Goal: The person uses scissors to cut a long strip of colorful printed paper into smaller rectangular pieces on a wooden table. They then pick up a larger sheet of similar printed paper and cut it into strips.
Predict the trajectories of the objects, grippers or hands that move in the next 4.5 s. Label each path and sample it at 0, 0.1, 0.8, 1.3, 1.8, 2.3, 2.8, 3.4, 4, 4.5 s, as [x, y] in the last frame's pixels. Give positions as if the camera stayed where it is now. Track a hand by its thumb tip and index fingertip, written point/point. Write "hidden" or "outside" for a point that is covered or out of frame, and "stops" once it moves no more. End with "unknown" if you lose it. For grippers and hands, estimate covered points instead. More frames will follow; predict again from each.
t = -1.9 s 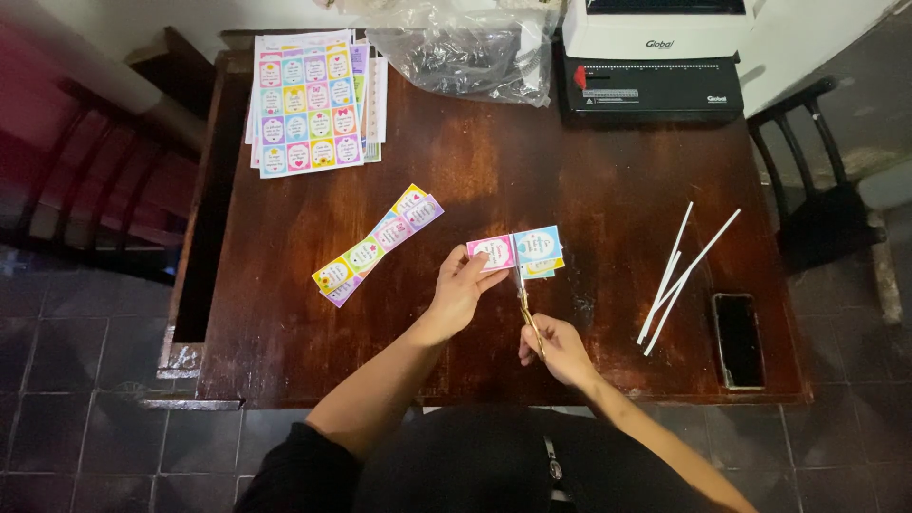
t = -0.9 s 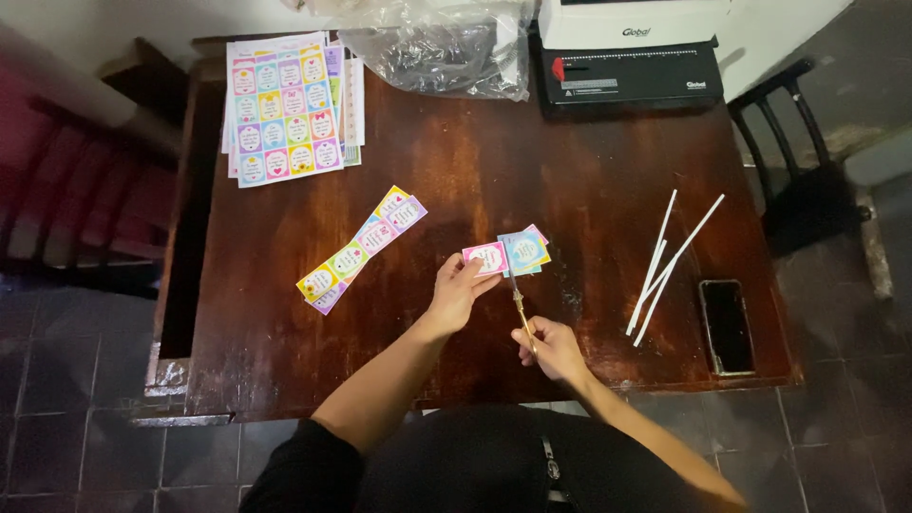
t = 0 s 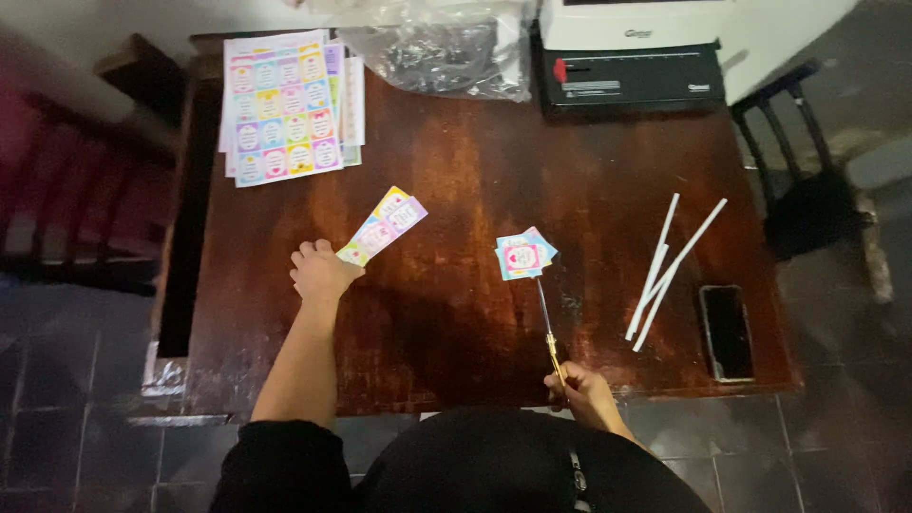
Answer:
gold-handled scissors: [550, 339] [543, 338] [523, 332] [528, 324] [560, 244] [571, 236] [535, 268] [506, 307] stops
yellow, green, pink and lilac paper strip: [363, 248] [360, 247] [355, 254] [365, 246] [438, 294] [442, 279] [414, 289] [436, 271] stops
left hand: [361, 266]/[329, 244] [357, 273]/[327, 250] [364, 271]/[338, 244] [363, 257]/[352, 239] [420, 283]/[430, 265] [462, 292]/[464, 285] [454, 307]/[457, 314] [473, 270]/[481, 264] stops
right hand: [549, 378]/[552, 387] [544, 377]/[546, 386] [524, 371]/[528, 379] [523, 368]/[525, 375] [526, 290]/[537, 288] [534, 286]/[543, 280] [518, 309]/[523, 312] [507, 350]/[503, 354] [503, 344]/[505, 351] [503, 343]/[505, 351]

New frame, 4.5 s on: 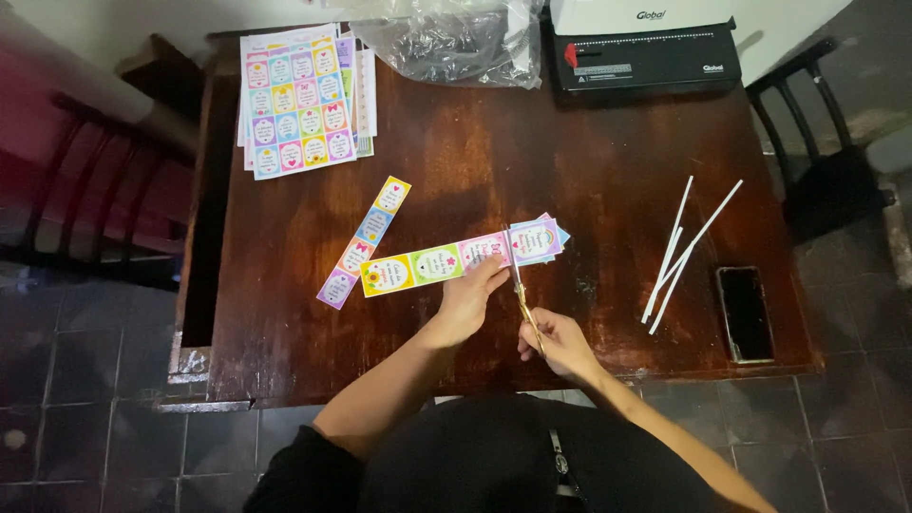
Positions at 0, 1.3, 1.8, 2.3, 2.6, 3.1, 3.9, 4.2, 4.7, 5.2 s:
yellow, green, pink and lilac paper strip: [459, 258] [458, 256] [475, 250] [483, 251] [483, 252] [476, 253] [480, 257] [471, 244] [507, 252] [507, 252]
left hand: [495, 257]/[501, 251] [462, 261]/[463, 256] [478, 258]/[479, 248] [490, 259]/[493, 250] [490, 258]/[492, 250] [495, 258]/[496, 250] [455, 264]/[457, 268] [447, 255]/[454, 250] [480, 260]/[488, 255] [481, 259]/[489, 253]

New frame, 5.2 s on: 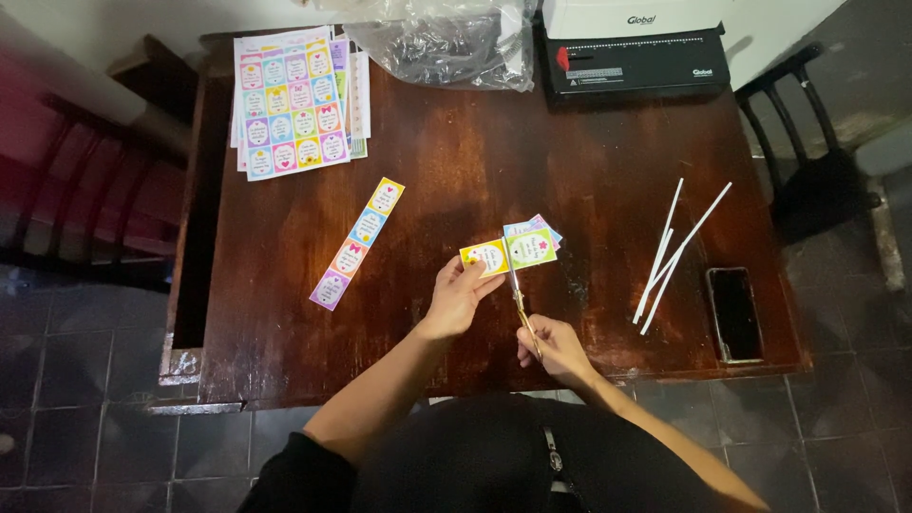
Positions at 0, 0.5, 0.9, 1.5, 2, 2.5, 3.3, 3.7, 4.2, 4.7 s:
gold-handled scissors: [519, 301] [521, 302] [526, 301] [545, 306] [545, 327] [553, 246] [595, 225] [558, 301] [518, 299] [518, 299]
yellow, green, pink and lilac paper strip: [506, 254] [507, 254] [498, 260] [516, 251] [539, 245] [539, 245] [539, 245] hidden hidden hidden
purple, orange, blue and yellow paper strip: [358, 244] [358, 244] [358, 244] [358, 244] [353, 243] [414, 284] [456, 289] [440, 268] [450, 282] [446, 282]
left hand: [479, 261]/[487, 255] [480, 261]/[489, 255] [489, 264]/[497, 260] [503, 254]/[503, 257] [361, 254]/[326, 242] [415, 292]/[407, 281] [499, 310]/[497, 313] [471, 255]/[479, 247] [487, 266]/[495, 259] [488, 268]/[496, 263]
right hand: [519, 331]/[523, 344] [518, 332]/[525, 344] [523, 333]/[529, 345] [540, 343]/[544, 353] [549, 368]/[551, 373] [526, 292]/[533, 278] [557, 278]/[559, 271] [548, 344]/[546, 345] [519, 344]/[517, 348] [518, 342]/[521, 349]

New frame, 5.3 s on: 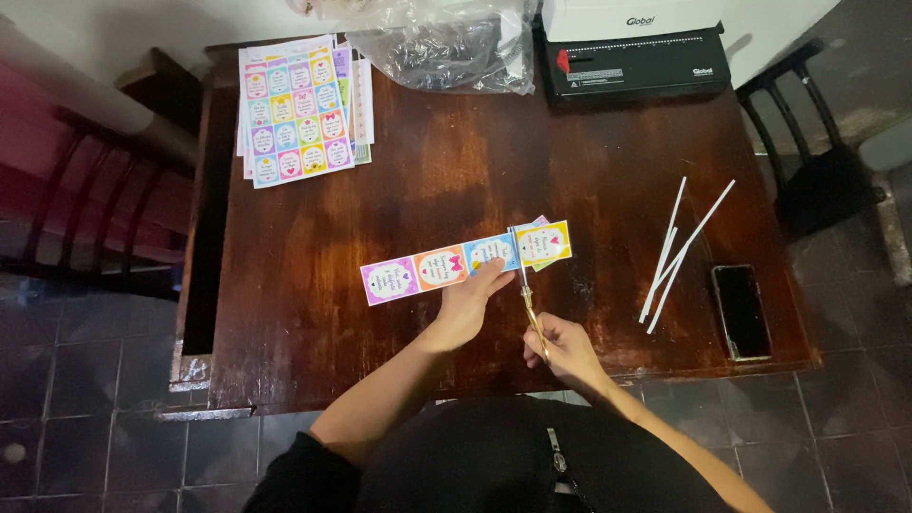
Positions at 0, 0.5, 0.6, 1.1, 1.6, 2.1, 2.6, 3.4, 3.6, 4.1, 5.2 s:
purple, orange, blue and yellow paper strip: [465, 262] [463, 260] [450, 264] [452, 263] [477, 258] [479, 259] [479, 257] [474, 260] [474, 258] [491, 245] [504, 253]
left hand: [496, 263]/[504, 257] [482, 265]/[489, 258] [453, 266]/[462, 261] [454, 268]/[454, 262] [477, 264]/[483, 255] [481, 265]/[486, 257] [482, 265]/[488, 257] [457, 272]/[461, 267] [445, 268]/[446, 275] [457, 258]/[460, 261] [474, 263]/[480, 261]

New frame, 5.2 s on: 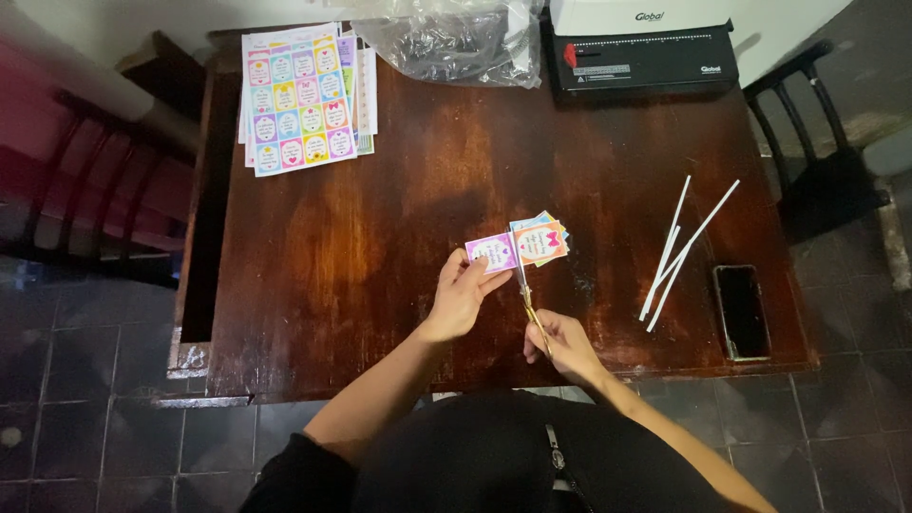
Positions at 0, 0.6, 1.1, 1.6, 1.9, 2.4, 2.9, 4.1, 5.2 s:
gold-handled scissors: [526, 294] [526, 294] [527, 290] [563, 304] [589, 316] [595, 311] [598, 302] stops
purple, orange, blue and yellow paper strip: [512, 248] [493, 253] [497, 255] [520, 236] hidden hidden hidden hidden hidden
stack of small cut cards: [540, 239] [540, 239] [540, 239] [542, 240] [547, 233] [549, 232] [536, 234] [505, 286] [505, 285]
left hand: [480, 257]/[486, 255] [481, 256]/[485, 255] [497, 275]/[479, 220] [517, 253]/[512, 224] [539, 264]/[528, 211] [524, 244]/[528, 232] [524, 251]/[524, 243] [511, 279]/[527, 276] [486, 277]/[514, 267]
right hand: [527, 328]/[530, 341] [524, 329]/[530, 340] [526, 320]/[532, 333] [558, 337]/[567, 344] [585, 352]/[591, 360] [591, 345]/[597, 354] [595, 337]/[601, 340] [500, 328]/[505, 234] [499, 319]/[503, 276]

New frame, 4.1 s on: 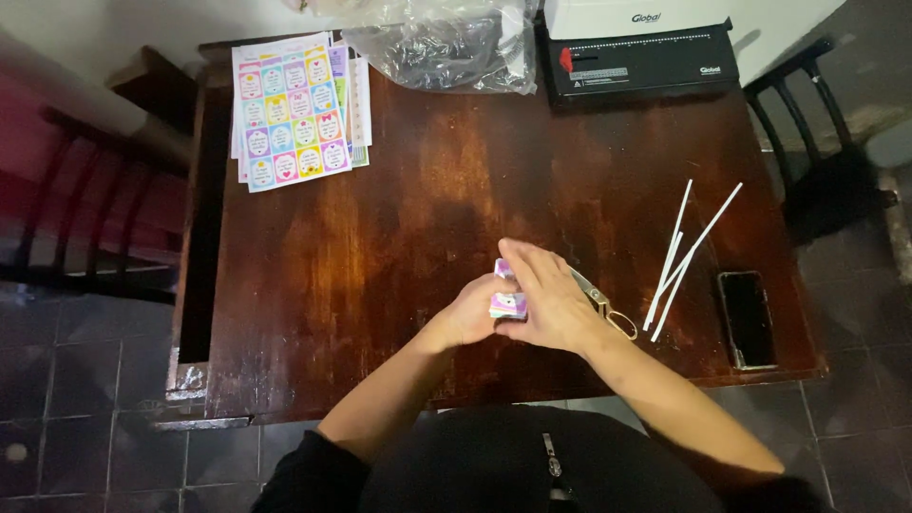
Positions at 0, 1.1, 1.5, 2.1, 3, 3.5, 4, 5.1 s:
stack of small cut cards: [509, 291] [509, 290] [510, 293] [564, 212] [582, 210] stops
printed sheet of colorful cards: [294, 121] [294, 121] [294, 121] [294, 121] [295, 116] [299, 124] [230, 214] [140, 234]
left hand: [515, 283]/[531, 280] [490, 282]/[518, 272] [495, 293]/[521, 274] [413, 350]/[411, 354] [262, 188]/[246, 195] [280, 198]/[278, 198] [229, 312]/[227, 315] [165, 344]/[164, 347]
right hand: [505, 334]/[508, 239] [504, 326]/[507, 282] [505, 325]/[509, 287] [559, 235]/[554, 203] [576, 367]/[582, 352] [516, 331]/[522, 312] [326, 156]/[349, 148] [333, 150]/[353, 143]

